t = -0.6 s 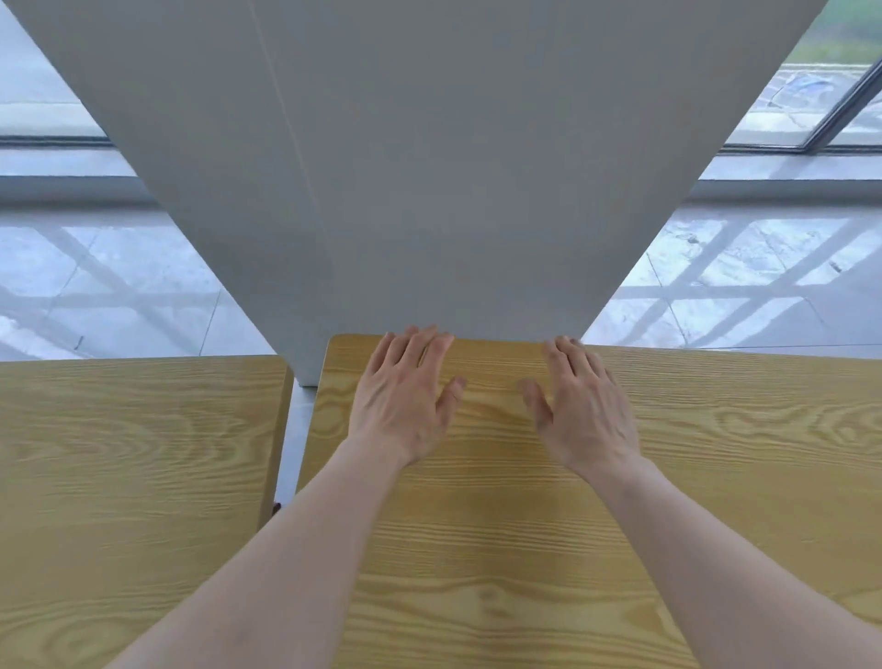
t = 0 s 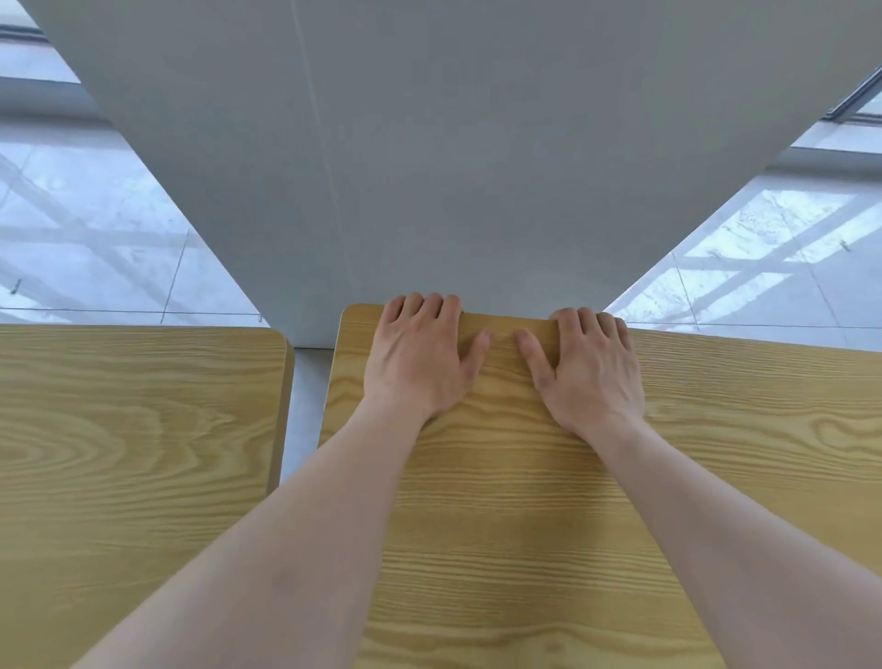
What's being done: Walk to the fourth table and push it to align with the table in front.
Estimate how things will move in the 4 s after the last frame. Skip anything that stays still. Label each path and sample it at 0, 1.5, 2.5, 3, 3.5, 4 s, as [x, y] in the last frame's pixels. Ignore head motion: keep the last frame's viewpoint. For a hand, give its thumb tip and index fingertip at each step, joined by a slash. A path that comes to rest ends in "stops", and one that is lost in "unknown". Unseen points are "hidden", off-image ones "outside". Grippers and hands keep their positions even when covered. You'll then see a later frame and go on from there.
light wooden table: [620, 531] [583, 546] [633, 548] [633, 548] [641, 581] [642, 614]
left hand: [485, 326]/[452, 322] [444, 358]/[414, 347] [442, 447]/[418, 382] outside outside outside
right hand: [527, 330]/[559, 330] [485, 353]/[526, 355] [500, 469]/[524, 421] outside outside outside

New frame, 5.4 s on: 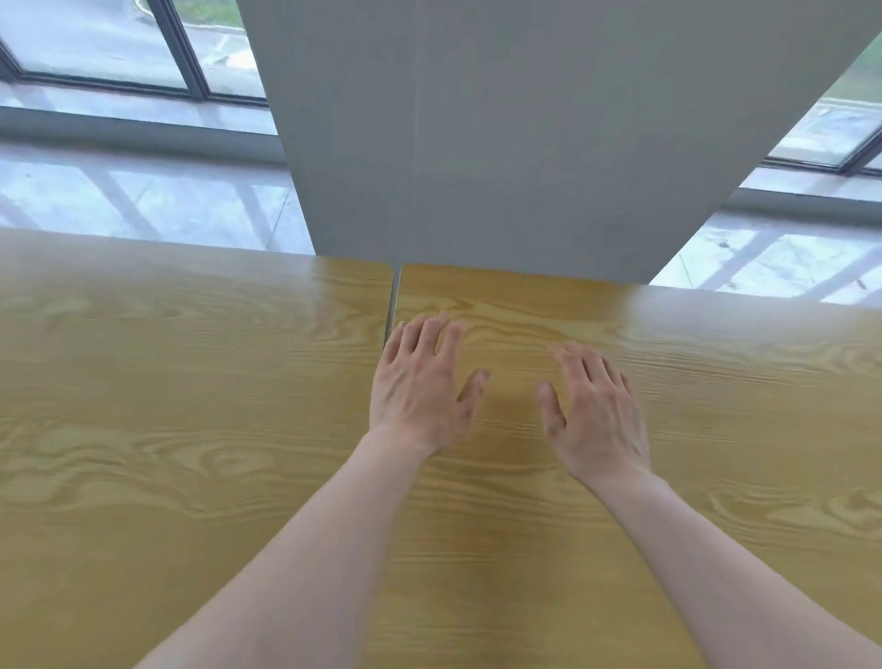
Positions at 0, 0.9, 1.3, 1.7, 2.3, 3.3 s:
light wooden table: [641, 476] [604, 455] [596, 469] [641, 491] stops
left hand: [483, 368]/[459, 322] [497, 287]/[466, 284] [498, 289]/[466, 286] [480, 309]/[461, 282] outside/[460, 611] outside
right hand: [548, 385]/[559, 355] [513, 288]/[541, 284] [513, 290]/[540, 286] [508, 340]/[529, 314] outside/[556, 621] outside

